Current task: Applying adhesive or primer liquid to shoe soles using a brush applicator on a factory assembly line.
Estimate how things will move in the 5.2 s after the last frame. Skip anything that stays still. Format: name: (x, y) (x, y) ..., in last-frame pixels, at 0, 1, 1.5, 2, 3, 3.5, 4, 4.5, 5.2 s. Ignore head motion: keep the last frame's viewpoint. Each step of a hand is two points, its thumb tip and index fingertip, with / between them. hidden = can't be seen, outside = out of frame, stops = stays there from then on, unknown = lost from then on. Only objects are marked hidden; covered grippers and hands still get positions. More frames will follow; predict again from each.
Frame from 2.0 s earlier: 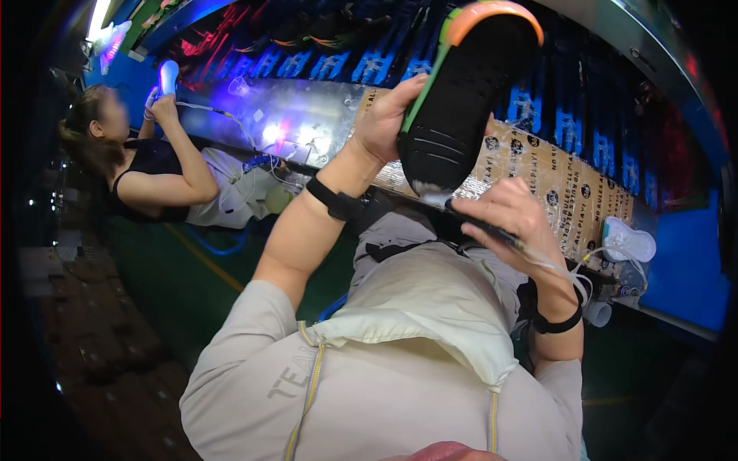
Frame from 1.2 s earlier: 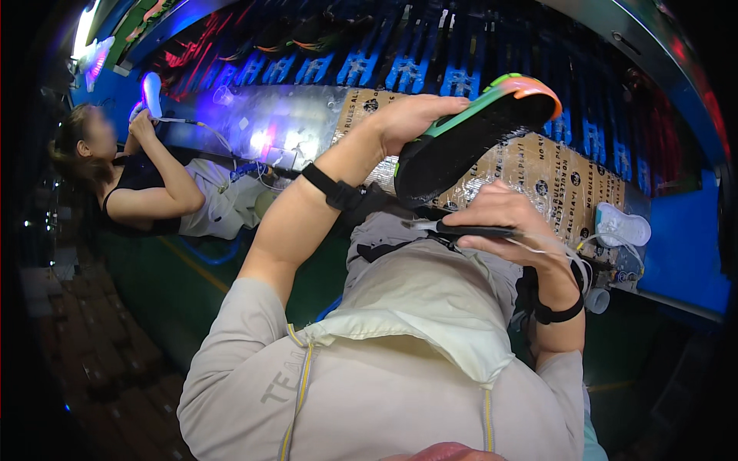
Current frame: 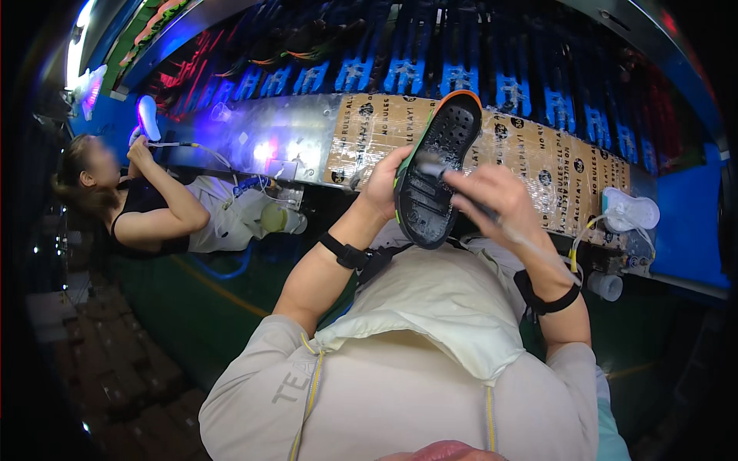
black brush applicator with tube: (464, 191) (517, 152) (520, 156) (470, 136) (506, 148) (522, 154) (551, 157) (547, 155) (515, 162)
black sole with orange and green trim: (437, 168) (386, 147) outside stops
black sole with orange and green trim: hidden hidden hidden hidden hidden (152, 2) outside outside (353, 126)
left hand: (411, 150)/(446, 156) (348, 152)/(391, 138) outside (356, 27)/(393, 26) (462, 9)/(465, 15) outside outside outside (358, 117)/(384, 101)
right hand: (457, 206)/(454, 183) (512, 151)/(514, 134) (516, 156)/(519, 141) (455, 143)/(460, 120) (385, 150)/(379, 143) (524, 150)/(516, 130) (558, 159)/(549, 146) (547, 154)/(542, 147) (519, 159)/(515, 155)

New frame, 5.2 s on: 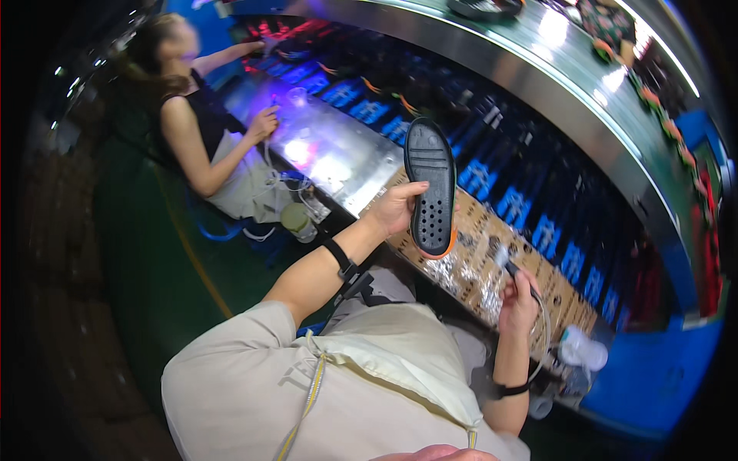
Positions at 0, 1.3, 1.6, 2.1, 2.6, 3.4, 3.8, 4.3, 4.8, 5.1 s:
black brush applicator with tube: (515, 274) (478, 289) (497, 244) (493, 256) (460, 279) (472, 286) (476, 275) (487, 288) (506, 273) (504, 238)
black sole with orange and green trim: (430, 188) (455, 231) (470, 255) (462, 245) (449, 204) (506, 207) (510, 233) (498, 203) (426, 247) (453, 241)
left hand: (427, 181)/(449, 180) (430, 198)/(471, 217) (446, 219)/(479, 231) (435, 206)/(473, 225) (414, 168)/(470, 193) (483, 141)/(516, 172) (537, 199)/(514, 224) (505, 157)/(499, 195) (406, 215)/(436, 244) (432, 224)/(463, 240)
right hand: (520, 274)/(517, 270) (472, 293)/(473, 281) (489, 243)/(496, 228) (484, 257)/(489, 240) (451, 286)/(454, 264) (462, 291)/(461, 271) (475, 283)/(472, 260) (479, 299)/(480, 274) (500, 272)/(500, 265) (495, 231)/(497, 227)

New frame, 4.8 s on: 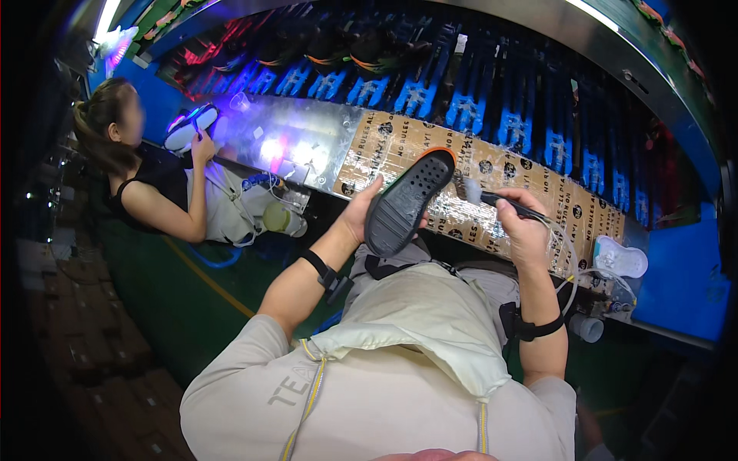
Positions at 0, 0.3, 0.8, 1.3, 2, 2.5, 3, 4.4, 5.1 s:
black brush applicator with tube: (505, 203) (488, 165) (457, 227) (457, 160) (451, 180) (460, 209) (471, 235) (548, 198) hidden
black sole with orange and green trim: (408, 202) (430, 187) (432, 162) (431, 173) (404, 120) (390, 106) (438, 115) outside hidden
left hand: (380, 174)/(422, 193) (407, 175)/(447, 180) (405, 153)/(449, 152) (399, 163)/(440, 157) (373, 111)/(431, 103) (333, 92)/(427, 81) (395, 82)/(466, 94) outside (550, 60)/(538, 63)
right hand: (497, 204)/(496, 196) (475, 160)/(476, 155) (450, 232)/(449, 217) (453, 169)/(451, 143) (444, 185)/(446, 161) (448, 223)/(448, 194) (464, 250)/(453, 221) (546, 193)/(553, 174) (429, 131)/(398, 130)

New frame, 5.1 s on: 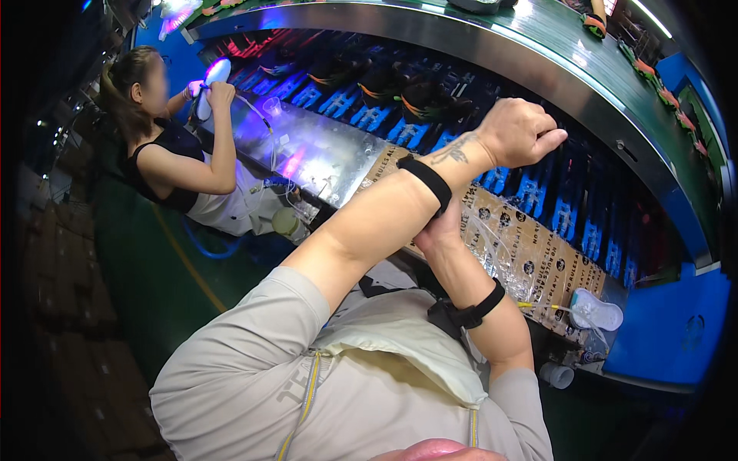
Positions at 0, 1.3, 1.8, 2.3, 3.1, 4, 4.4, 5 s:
black brush applicator with tube: hidden (523, 245) (501, 239) (508, 237) (509, 231) (477, 250) (492, 217) (464, 243)
black sole with orange and green trim: outside outside outside outside (430, 194) (448, 203) (466, 231) (449, 217)
left hand: (557, 128)/(547, 129) (422, 92)/(423, 93) outside outside (411, 171)/(448, 177) (418, 169)/(461, 183) (433, 193)/(473, 204) (414, 178)/(460, 186)
right hand: (444, 171)/(418, 166) (524, 244)/(521, 228) (502, 243)/(503, 231) (503, 238)/(508, 225) (505, 230)/(506, 221) (477, 247)/(478, 235) (486, 220)/(488, 201) (463, 246)/(463, 227)

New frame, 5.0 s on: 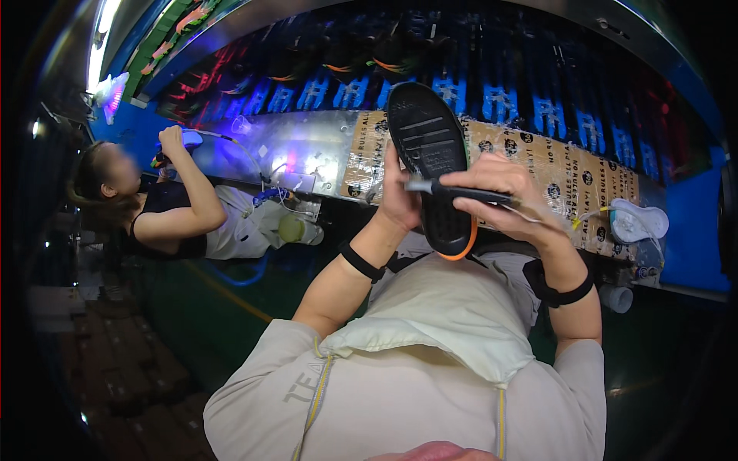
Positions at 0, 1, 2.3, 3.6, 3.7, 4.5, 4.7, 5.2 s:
black brush applicator with tube: (464, 192) (458, 197) (497, 189) (475, 151) (479, 141) (450, 147) (448, 159) (430, 213)
black sole with orange and green trim: (434, 169) (370, 100) (424, 100) (441, 163) (443, 162) (434, 154) (428, 155) (405, 134)
left hand: (389, 139)/(441, 129) (302, 98)/(408, 69) (405, 55)/(444, 76) (410, 161)/(454, 151) (410, 162)/(453, 150) (393, 158)/(437, 142) (386, 160)/(436, 144) (358, 149)/(434, 135)
right hand: (464, 196)/(456, 175) (459, 212)/(447, 185) (488, 214)/(477, 184) (465, 164)/(468, 149) (468, 142)/(473, 126) (448, 151)/(445, 129) (443, 165)/(442, 142) (430, 210)/(420, 193)

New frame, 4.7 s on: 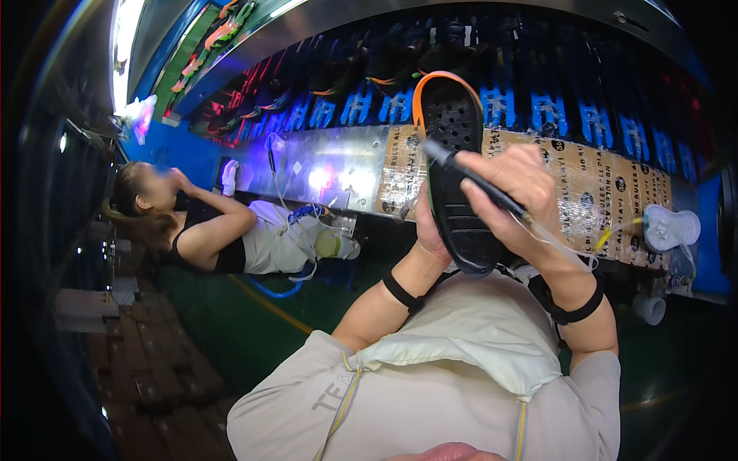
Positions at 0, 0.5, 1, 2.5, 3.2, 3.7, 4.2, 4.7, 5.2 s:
black brush applicator with tube: (475, 180) (459, 235) (474, 261) (569, 130) (501, 226) (505, 246) (576, 163) (577, 171) (576, 170)
black sole with orange and green trim: (457, 174) (433, 154) (418, 143) (496, 188) (477, 181) (468, 181) (432, 173) stops
left hand: (417, 179)/(466, 160) (388, 170)/(462, 152) (371, 152)/(455, 129) (473, 170)/(519, 181) (446, 166)/(490, 166) (441, 169)/(487, 168) (408, 178)/(442, 165) (413, 193)/(439, 182) (381, 173)/(441, 163)
right hand: (470, 186)/(468, 163) (459, 231)/(448, 216) (473, 266)/(458, 247) (561, 134)/(558, 118) (498, 234)/(482, 211) (503, 255)/(494, 233) (571, 167)/(572, 151) (575, 171)/(574, 159) (575, 170)/(577, 156)

